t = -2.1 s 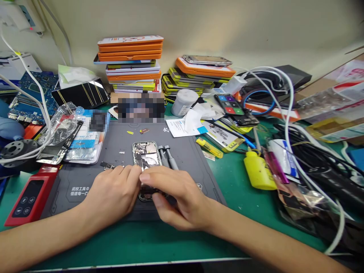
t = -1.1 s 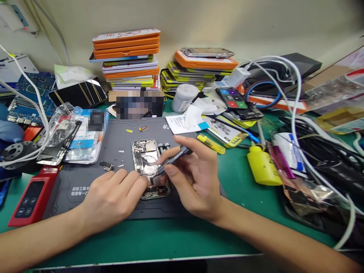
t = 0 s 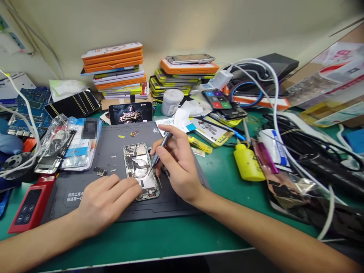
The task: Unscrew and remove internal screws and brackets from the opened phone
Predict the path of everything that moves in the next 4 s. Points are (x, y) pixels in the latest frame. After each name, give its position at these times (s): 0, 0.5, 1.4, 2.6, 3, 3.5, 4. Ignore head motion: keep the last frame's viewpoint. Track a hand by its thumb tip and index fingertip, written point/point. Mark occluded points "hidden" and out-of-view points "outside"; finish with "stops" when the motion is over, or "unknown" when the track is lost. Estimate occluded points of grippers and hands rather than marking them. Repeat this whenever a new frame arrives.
gray precision screwdriver: (159, 152) (158, 152) (156, 158) (146, 185) (146, 185) (170, 129) hidden
gray precision screwdriver: (158, 152) (158, 152) (158, 152) (158, 152) (158, 152) (158, 152) (164, 170)
small square silver bracket: hidden hidden (117, 197) hidden hidden hidden (109, 195)
left hand: (133, 191)/(139, 189) (128, 191)/(139, 191) (108, 194)/(114, 191) (120, 204)/(120, 192) (115, 201)/(117, 195) (110, 200)/(114, 195) (116, 207)/(119, 203)
right hand: (159, 149)/(160, 129) (155, 149)/(152, 130) (153, 155)/(150, 136) (143, 191)/(135, 173) (144, 191)/(137, 171) (170, 137)/(163, 128) (154, 149)/(156, 152)

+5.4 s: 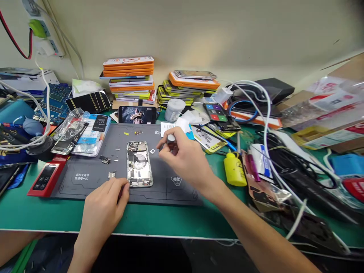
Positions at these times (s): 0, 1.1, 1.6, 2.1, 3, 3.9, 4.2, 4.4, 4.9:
gray precision screwdriver: hidden (174, 141) (174, 141) (174, 141) (174, 141) (174, 141) (174, 138) (175, 135) (176, 129)
gray precision screwdriver: (170, 141) (137, 170) (135, 171) (132, 178) (132, 177) (153, 165) (160, 162) (165, 159) (165, 159)
left hand: (126, 186)/(127, 187) (122, 184)/(125, 184) (123, 185)/(126, 185) (123, 185)/(126, 184) (128, 186)/(129, 180) (124, 184)/(123, 190) (125, 184)/(123, 192) (124, 185)/(124, 194) (128, 186)/(126, 188)
right hand: (164, 148)/(164, 143) (140, 177)/(138, 157) (137, 177)/(131, 158) (135, 181)/(124, 173) (136, 183)/(130, 164) (156, 153)/(148, 145) (170, 155)/(162, 152) (173, 147)/(165, 143) (173, 134)/(172, 133)

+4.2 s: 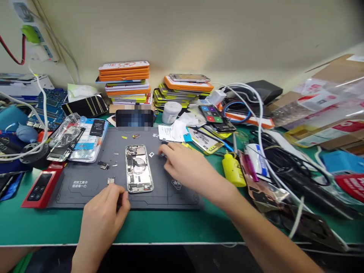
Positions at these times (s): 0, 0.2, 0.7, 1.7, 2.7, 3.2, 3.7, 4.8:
gray precision screwdriver: (173, 141) (173, 139) (174, 133) (134, 175) (130, 178) (131, 179) (135, 173) (141, 170)
left hand: (124, 192)/(123, 199) (124, 192)/(124, 201) (128, 193)/(126, 196) (121, 189)/(124, 190) (118, 187)/(119, 188) (120, 188)/(121, 188) (121, 189)/(123, 189) (120, 188)/(119, 199)
right hand: (170, 159)/(161, 156) (171, 150)/(164, 147) (171, 138)/(170, 137) (136, 179)/(129, 162) (137, 182)/(119, 168) (137, 182)/(121, 166) (135, 181)/(129, 160) (143, 176)/(137, 158)

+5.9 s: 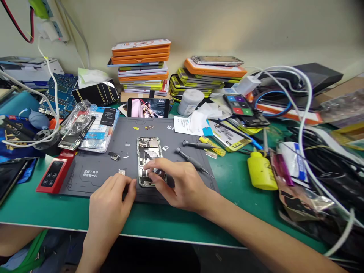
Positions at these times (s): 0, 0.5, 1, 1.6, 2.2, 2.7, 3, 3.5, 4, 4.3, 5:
gray precision screwdriver: (154, 172) (152, 175) (151, 175) (158, 167) (153, 174) (167, 154) (157, 176) (155, 174) (153, 173) (152, 176) (145, 175)
small black rectangular phone module: hidden hidden hidden hidden hidden hidden (103, 180) (109, 178) (110, 178) (109, 177) hidden
left hand: (133, 181)/(130, 192) (134, 181)/(130, 191) (134, 181)/(131, 191) (133, 183)/(135, 184) (136, 185)/(139, 186) (132, 182)/(134, 183) (111, 176)/(114, 177) (114, 176)/(116, 177) (117, 174)/(118, 175) (116, 174)/(116, 175) (93, 179)/(92, 179)
right hand: (155, 176)/(146, 167) (156, 177)/(142, 164) (158, 177)/(141, 163) (156, 172)/(155, 153) (152, 181)/(153, 161) (160, 161)/(155, 150) (149, 177)/(146, 180) (148, 176)/(146, 179) (146, 176)/(146, 179) (147, 179)/(147, 177) (148, 175)/(141, 177)

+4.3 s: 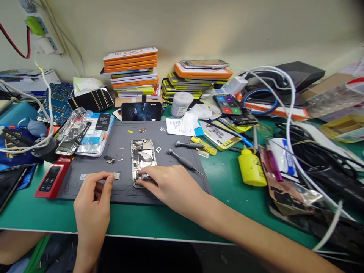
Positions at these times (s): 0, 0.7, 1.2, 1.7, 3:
gray precision screwdriver: (147, 177) (139, 177) (105, 175) (174, 144) (166, 159)
small black rectangular phone module: (104, 180) hidden hidden (102, 173) (99, 171)
left hand: (111, 177)/(111, 178) (89, 183)/(89, 182) (92, 169)/(93, 170) (98, 174)/(101, 172) (127, 188)/(130, 180)
right hand: (142, 181)/(142, 179) (142, 177)/(136, 179) (110, 172)/(109, 175) (163, 143)/(158, 143) (174, 152)/(163, 142)

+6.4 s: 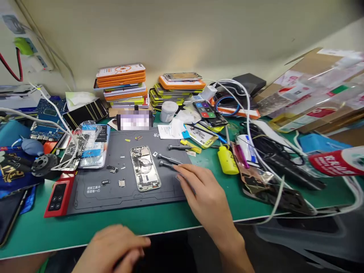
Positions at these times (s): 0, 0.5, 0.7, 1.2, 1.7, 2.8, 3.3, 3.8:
gray precision screwdriver: (172, 167) (174, 169) (176, 170) (177, 171) (190, 169) (183, 173) (182, 172) (180, 177)
right hand: (181, 178)/(175, 169) (173, 170)/(173, 166) (173, 170)/(172, 167) (174, 172)/(172, 168) (184, 173)/(182, 168) (179, 176)/(174, 166) stops

